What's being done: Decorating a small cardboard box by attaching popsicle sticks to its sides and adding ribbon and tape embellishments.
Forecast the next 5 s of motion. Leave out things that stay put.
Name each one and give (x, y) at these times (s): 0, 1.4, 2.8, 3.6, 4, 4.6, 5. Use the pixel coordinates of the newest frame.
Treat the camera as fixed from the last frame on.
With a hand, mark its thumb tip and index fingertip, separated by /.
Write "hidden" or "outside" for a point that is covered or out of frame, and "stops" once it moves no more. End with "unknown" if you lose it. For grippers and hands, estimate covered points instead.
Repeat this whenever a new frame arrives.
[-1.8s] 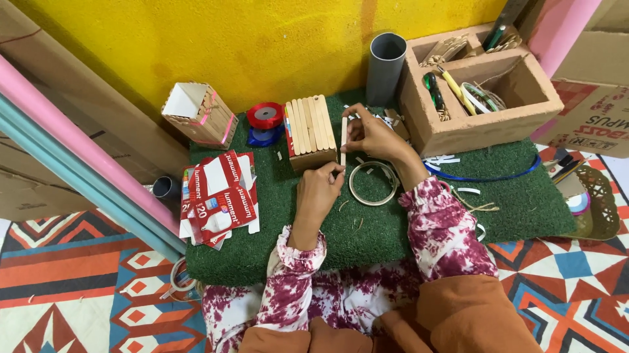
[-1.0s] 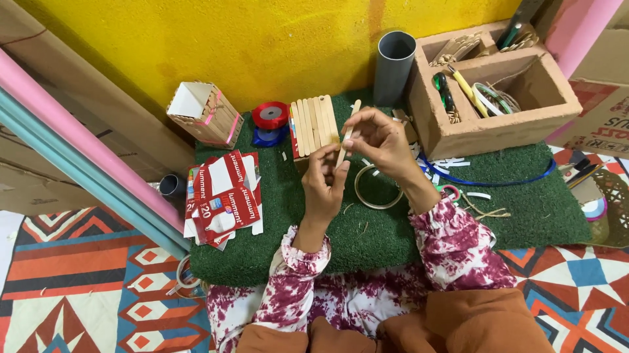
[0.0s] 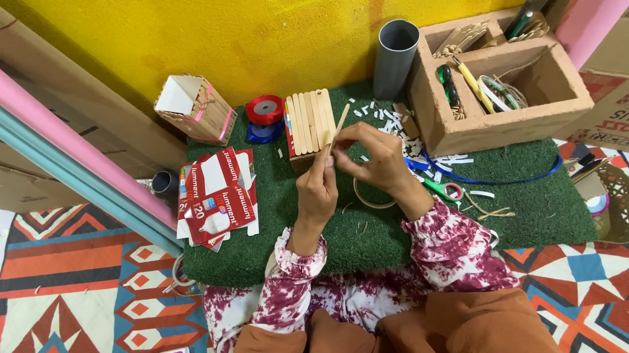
single wooden popsicle stick: (339, 128) (332, 127) (340, 127) (359, 115) (351, 119) (284, 142) (287, 149)
red cardboard box partly covered in popsicle sticks: (310, 127) (310, 127) (310, 127) (310, 127) (310, 131) (313, 153) (307, 156)
left hand: (327, 162)/(331, 146) (323, 159)/(327, 140) (328, 155)/(331, 130) (284, 117)/(278, 108) (290, 111)/(287, 95) (264, 123)/(278, 112) (278, 127)/(281, 117)
right hand: (334, 148)/(334, 140) (330, 145)/(331, 145) (358, 120)/(350, 127) (363, 111)/(365, 99) (358, 113)/(357, 108) (289, 137)/(272, 108) (292, 141)/(278, 115)

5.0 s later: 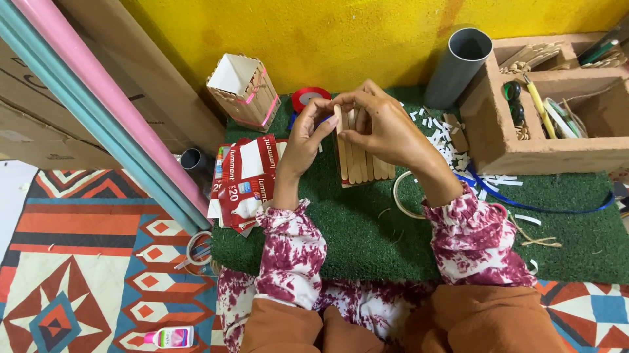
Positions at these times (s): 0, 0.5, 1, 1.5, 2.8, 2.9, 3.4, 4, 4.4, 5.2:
single wooden popsicle stick: (341, 142) (341, 147) (337, 147) (340, 147) (346, 160) stops
left hand: (336, 117)/(340, 108) (339, 128)/(334, 112) (337, 127)/(331, 112) (338, 127)/(335, 107) (348, 162)/(344, 119) (342, 168)/(344, 122) (339, 167)/(345, 123) (350, 172)/(346, 127) (349, 172)/(340, 138) (352, 158)/(336, 143)
right hand: (347, 134)/(338, 106) (345, 140)/(335, 110) (345, 137)/(342, 111) (349, 125)/(348, 106) (352, 137)/(355, 117) (352, 137)/(354, 117) (357, 132)/(358, 110) (356, 140)/(358, 111) (359, 142)/(360, 117) (362, 141)/(362, 116)

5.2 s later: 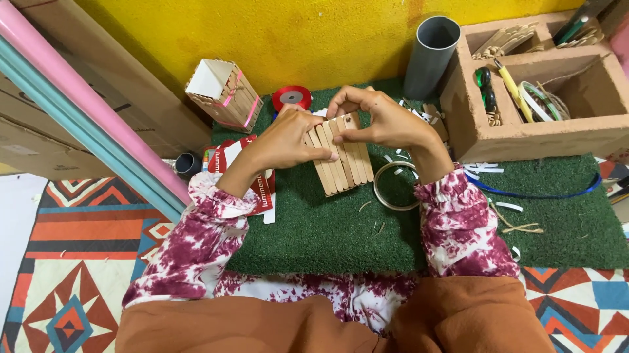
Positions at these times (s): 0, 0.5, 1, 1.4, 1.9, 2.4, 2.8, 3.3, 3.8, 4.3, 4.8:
red cardboard box partly covered in popsicle sticks: (340, 154) (338, 152) (339, 151) (338, 149) (324, 125) (312, 119) (311, 121) (303, 115) (301, 112) (300, 112) (305, 114)
left hand: (329, 158)/(313, 145) (342, 169)/(323, 105) (345, 183)/(321, 118) (328, 160)/(280, 115) (311, 140)/(313, 118) (292, 127)/(306, 119) (293, 131)/(304, 127) (285, 127)/(301, 119) (282, 126)/(297, 115) (281, 126)/(295, 114) (311, 132)/(284, 103)
right hand: (334, 141)/(332, 118) (333, 139)/(332, 117) (334, 139)/(333, 116) (333, 137)/(333, 113) (338, 114)/(344, 56) (325, 176)/(326, 66) (325, 177)/(316, 76) (306, 161)/(303, 87) (313, 171)/(302, 94) (315, 162)/(302, 101) (319, 140)/(323, 78)

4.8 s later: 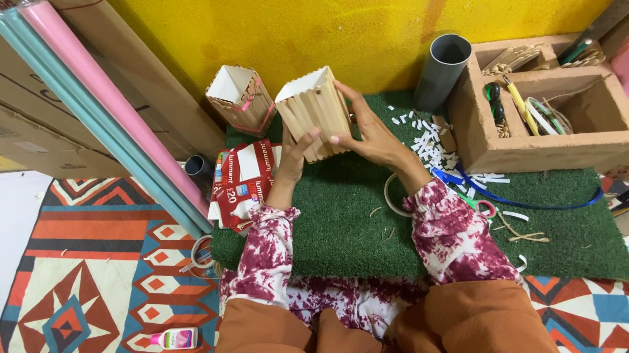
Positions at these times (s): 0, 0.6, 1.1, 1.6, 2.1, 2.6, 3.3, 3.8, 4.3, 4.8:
red cardboard box partly covered in popsicle sticks: (314, 115) (326, 118) (329, 119) (324, 118) (314, 110) (326, 102) (324, 113) (332, 114) (336, 118) (341, 120)
left hand: (319, 133)/(293, 104) (337, 140)/(299, 98) (325, 129)/(300, 99) (325, 129)/(298, 102) (332, 129)/(286, 103) (291, 117)/(293, 100) (307, 122)/(299, 98) (308, 121)/(309, 105) (319, 127)/(306, 104) (339, 147)/(310, 100)
right hand: (328, 141)/(334, 80) (337, 144)/(345, 78) (341, 141)/(345, 83) (336, 141)/(344, 85) (312, 158)/(343, 83) (331, 136)/(351, 88) (345, 128)/(340, 96) (349, 113)/(346, 100) (352, 119)/(347, 95) (355, 139)/(348, 96)

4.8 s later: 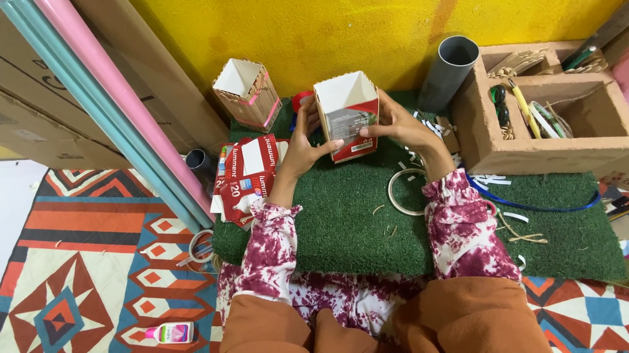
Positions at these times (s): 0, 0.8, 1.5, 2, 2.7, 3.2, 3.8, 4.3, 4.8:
red cardboard box partly covered in popsicle sticks: (348, 117) (353, 119) (352, 120) (354, 121) (354, 119) (355, 122) (354, 123) (353, 131) (362, 118)
left hand: (345, 144)/(317, 95) (343, 158)/(324, 107) (345, 157)/(323, 103) (352, 158)/(325, 103) (355, 155)/(327, 101) (355, 161)/(324, 97) (351, 150)/(323, 99) (341, 139)/(326, 110) (331, 117)/(323, 101)
right hand: (362, 136)/(356, 92) (370, 147)/(362, 96) (366, 153)/(363, 99) (381, 113)/(382, 83) (383, 110)/(392, 114) (402, 99)/(389, 104) (363, 149)/(371, 105) (372, 133)/(374, 118) (391, 117)/(387, 116)

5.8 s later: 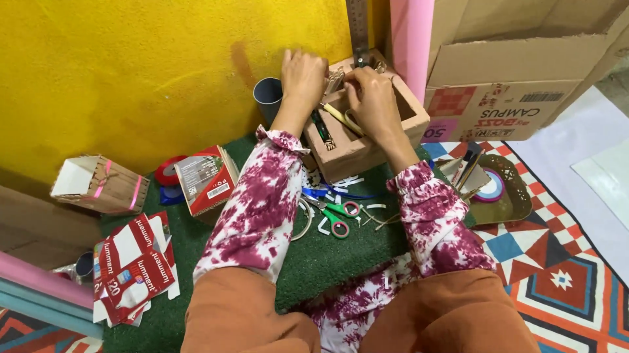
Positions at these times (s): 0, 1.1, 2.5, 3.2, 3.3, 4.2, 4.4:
bunch of wooden popsicle sticks: hidden hidden (301, 59) (274, 88) (269, 113) (266, 162) (272, 164)
left hand: (322, 77)/(320, 72) (318, 74)/(316, 65) (298, 44)/(301, 30) (265, 70)/(259, 61) (260, 98)/(262, 80) (269, 189)/(270, 181) (269, 205)/(275, 193)
right hand: (350, 87)/(347, 81) (342, 81)/(340, 76) (336, 80)/(335, 76) (277, 109)/(268, 83) (275, 134)/(265, 112) (283, 171)/(282, 163) (282, 164)/(281, 157)

